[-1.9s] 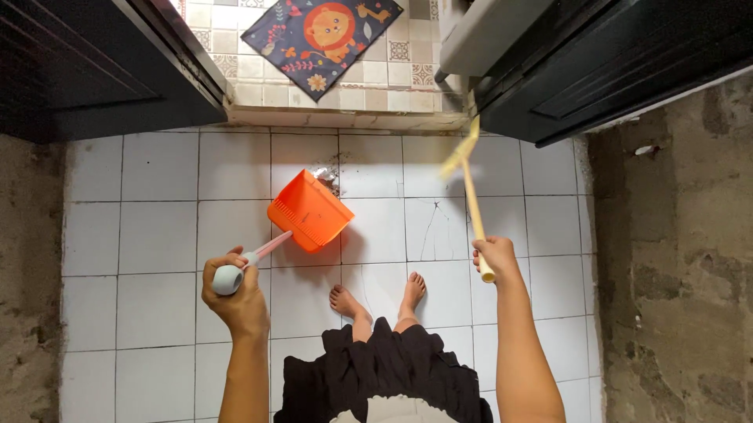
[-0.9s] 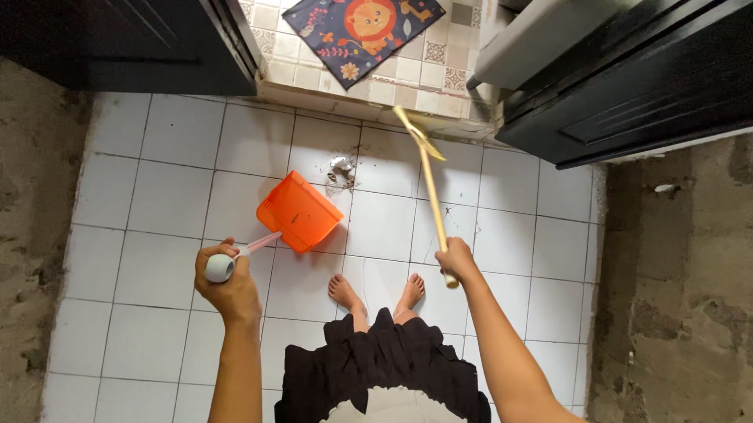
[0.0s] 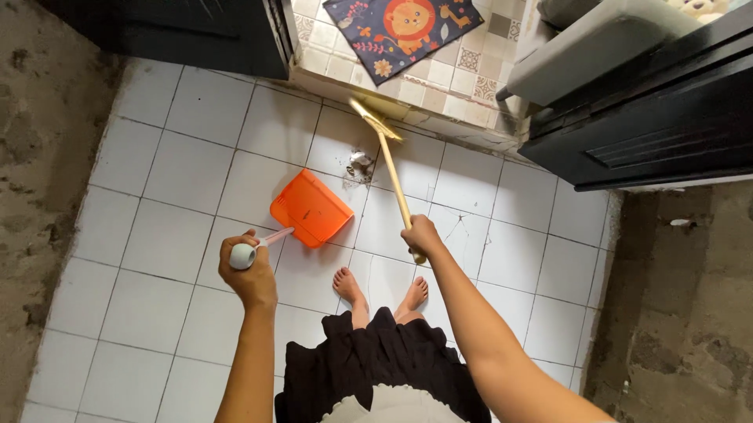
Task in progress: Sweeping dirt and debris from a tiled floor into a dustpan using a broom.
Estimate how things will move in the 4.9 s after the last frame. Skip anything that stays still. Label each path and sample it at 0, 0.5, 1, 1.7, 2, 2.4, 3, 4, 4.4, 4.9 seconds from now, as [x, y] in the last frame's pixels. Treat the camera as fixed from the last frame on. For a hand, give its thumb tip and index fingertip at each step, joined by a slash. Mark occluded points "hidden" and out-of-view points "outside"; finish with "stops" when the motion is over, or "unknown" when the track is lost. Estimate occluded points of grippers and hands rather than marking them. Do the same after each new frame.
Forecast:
yellow broom: [387, 153] [377, 196] [356, 200] [330, 214] [351, 210] [345, 205] [393, 185] [347, 196] [329, 226] [318, 214]
orange long-handled dustpan: [312, 210] [302, 222] [311, 226] [309, 225] [310, 225] [310, 227] [308, 227] [300, 235] [300, 239] [293, 248]
clump of dirt and debris: [360, 168] [351, 185] [333, 195] [306, 208] [307, 210] [307, 212] [299, 217] [293, 224] [295, 227] [289, 236]
left hand: [262, 244]/[253, 246] [253, 239]/[246, 237] [288, 212]/[284, 207] [282, 213]/[279, 209] [281, 214]/[277, 210] [282, 214]/[277, 210] [281, 216]/[274, 217] [273, 224]/[265, 227] [276, 225]/[268, 227] [260, 253]/[253, 249]
right hand: [405, 232]/[407, 230] [440, 297]/[433, 284] [403, 289]/[405, 282] [401, 306]/[399, 309] [399, 293]/[397, 294] [399, 301]/[397, 301] [414, 278]/[419, 277] [400, 278]/[399, 269] [408, 294]/[405, 295] [398, 297]/[394, 291]

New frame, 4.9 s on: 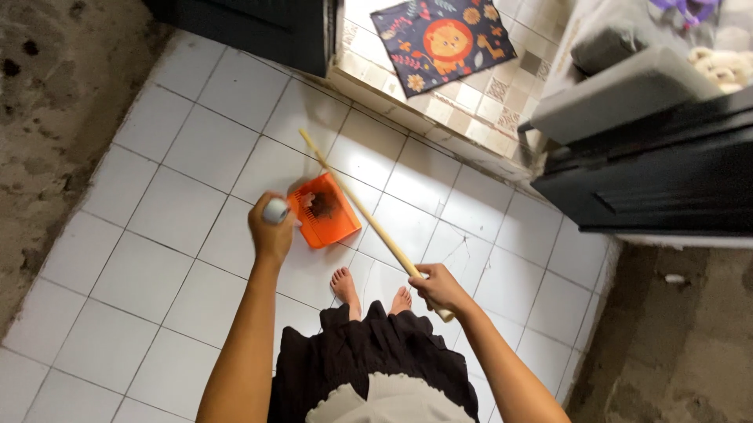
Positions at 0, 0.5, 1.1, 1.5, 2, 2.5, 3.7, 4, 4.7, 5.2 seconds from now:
yellow broom: [346, 190] [338, 186] [370, 239] [344, 273] [415, 263] [342, 270] [288, 307] [307, 262] [296, 274] [286, 287]
orange long-handled dustpan: [324, 213] [293, 257] [268, 306] [268, 331] [262, 336] [268, 327] [264, 334] [258, 343] [246, 352] [237, 355]
clump of dirt and debris: [318, 204] [283, 252] [259, 302] [260, 326] [254, 328] [262, 321] [256, 327] [250, 339] [236, 346] [228, 349]
left hand: [292, 212]/[288, 205] [248, 302]/[239, 307] [238, 354]/[231, 363] [230, 366]/[224, 374] [228, 358]/[220, 364] [234, 332]/[228, 333] [234, 319]/[225, 315] [222, 330]/[213, 332] [213, 336]/[205, 336] [197, 350]/[187, 350]
right hand: [410, 280]/[405, 275] [394, 252]/[394, 247] [449, 320]/[448, 315] [416, 340]/[417, 336] [413, 320]/[414, 320] [371, 346]/[369, 340] [362, 384]/[360, 376] [371, 355]/[374, 358] [367, 374]/[375, 385] [362, 380]/[373, 388]

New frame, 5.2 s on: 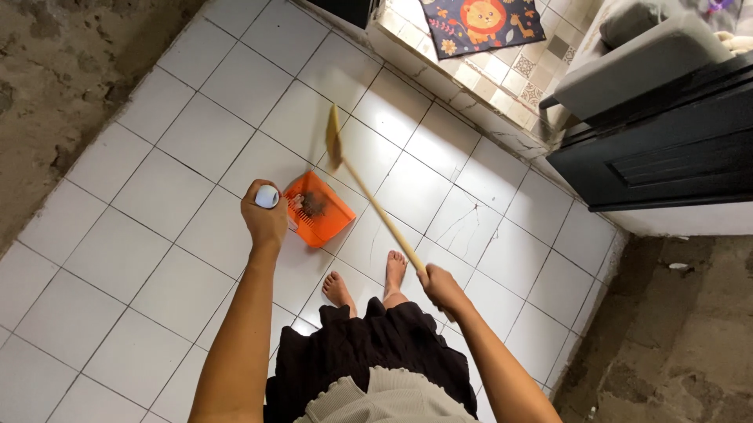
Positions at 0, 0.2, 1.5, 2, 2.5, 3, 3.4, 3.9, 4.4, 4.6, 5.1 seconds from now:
yellow broom: [354, 175] [375, 166] [326, 181] [356, 200] [296, 225] [297, 226] [355, 159] [344, 190] [275, 190] [254, 201] [283, 268]
orange long-handled dustpan: [316, 210] [311, 215] [279, 236] [269, 230] [266, 239] [266, 237] [257, 241] [233, 247] [204, 285] [192, 309] [166, 344]
clump of dirt and debris: [309, 203] [303, 209] [271, 230] [262, 223] [259, 232] [260, 229] [251, 236] [225, 242] [196, 280] [185, 304] [161, 336]
left hand: [282, 198]/[276, 192] [279, 201]/[273, 195] [232, 231]/[224, 229] [228, 232]/[221, 229] [236, 226]/[229, 226] [235, 230]/[230, 228] [212, 258]/[200, 255] [192, 284]/[182, 287] [162, 321]/[149, 327] [151, 347]/[137, 353] [130, 365]/[115, 372]
right hand: [415, 269]/[423, 281] [411, 252]/[420, 254] [385, 239]/[386, 235] [443, 268]/[439, 259] [392, 290]/[392, 282] [384, 287]/[384, 280] [403, 227]/[406, 231] [390, 241]/[393, 245] [336, 249]/[338, 248] [320, 246]/[322, 244] [368, 331]/[371, 326]

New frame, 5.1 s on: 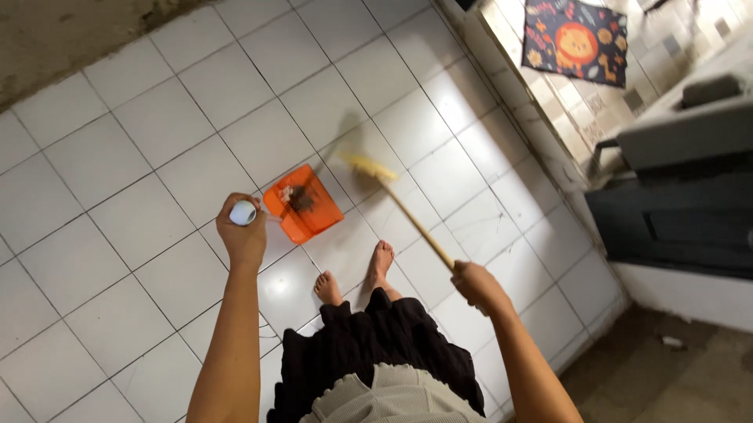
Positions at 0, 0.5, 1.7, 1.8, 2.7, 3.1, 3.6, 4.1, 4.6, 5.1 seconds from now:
yellow broom: [392, 195] [345, 212] [324, 167] [325, 177] [314, 207] [314, 175] [316, 183] [322, 168] [355, 154] [331, 123]
orange long-handled dustpan: [302, 206] [304, 211] [272, 218] [265, 214] [259, 207] [272, 216] stops
clump of dirt and debris: [298, 199] [299, 205] [263, 211] [257, 209] [252, 201] [264, 208] stops
left hand: [264, 212]/[258, 209] [266, 198]/[261, 193] [223, 211]/[214, 208] [217, 211]/[209, 208] [219, 197]/[213, 193] [256, 210]/[215, 211] [346, 205]/[353, 188] [335, 93]/[323, 60] [335, 142]/[321, 96] [336, 116]/[342, 92]
right hand: [453, 279]/[452, 277] [396, 286]/[398, 284] [368, 234]/[369, 226] [377, 235]/[378, 227] [374, 272]/[375, 271] [374, 248]/[377, 243] [373, 201]/[354, 217] [350, 202]/[354, 183] [358, 150]/[352, 142] [362, 95]/[362, 66]

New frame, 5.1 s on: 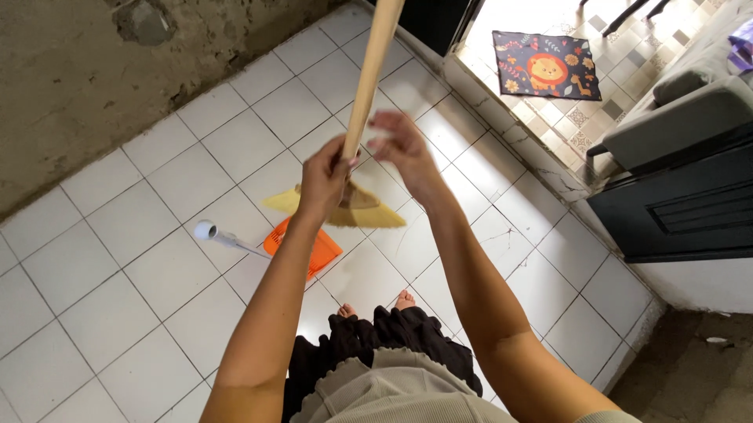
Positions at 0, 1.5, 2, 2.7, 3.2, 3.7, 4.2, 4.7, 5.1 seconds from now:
yellow broom: [348, 165] [430, 86] [421, 90] [424, 108] [446, 104] stops
left hand: [352, 158]/[356, 138] [290, 176]/[300, 185] [306, 181]/[311, 188] [268, 186]/[278, 195] [253, 190]/[268, 201] [317, 188]/[323, 203] [307, 192]/[311, 214] [323, 201]/[327, 214] [343, 208]/[346, 219]
right hand: [375, 137]/[373, 116] [421, 87]/[416, 84] [413, 92]/[406, 88] [416, 109]/[410, 104] [438, 103]/[435, 97] stops

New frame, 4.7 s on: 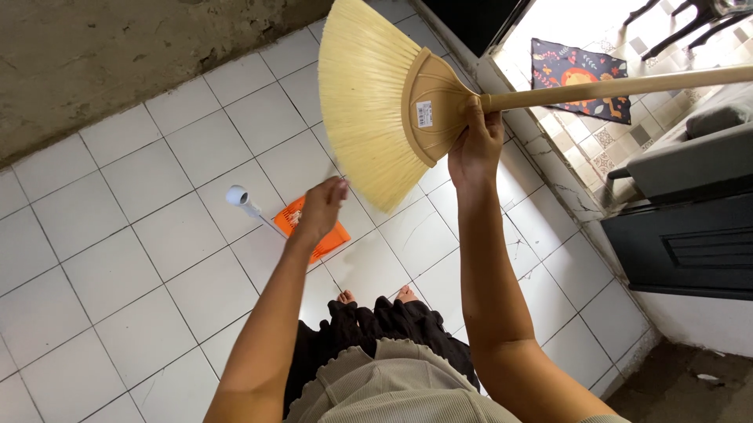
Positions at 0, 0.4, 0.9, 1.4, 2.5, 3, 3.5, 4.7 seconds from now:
yellow broom: [486, 103] [487, 102] [497, 107] [492, 109] [481, 118] [480, 117] [497, 119] [513, 117]
left hand: [344, 181]/[346, 195] [363, 192]/[364, 203] [333, 184]/[337, 193] [344, 201]/[346, 215] [358, 201]/[354, 211] [369, 196]/[373, 200] [343, 213]/[346, 212] [307, 222]/[307, 227]
right hand: [478, 99]/[476, 95] [481, 96]/[477, 94] [491, 100]/[487, 99] [487, 102]/[483, 100] [473, 113]/[472, 107] [474, 111]/[474, 106] [491, 112]/[489, 105] [509, 110]/[505, 102]

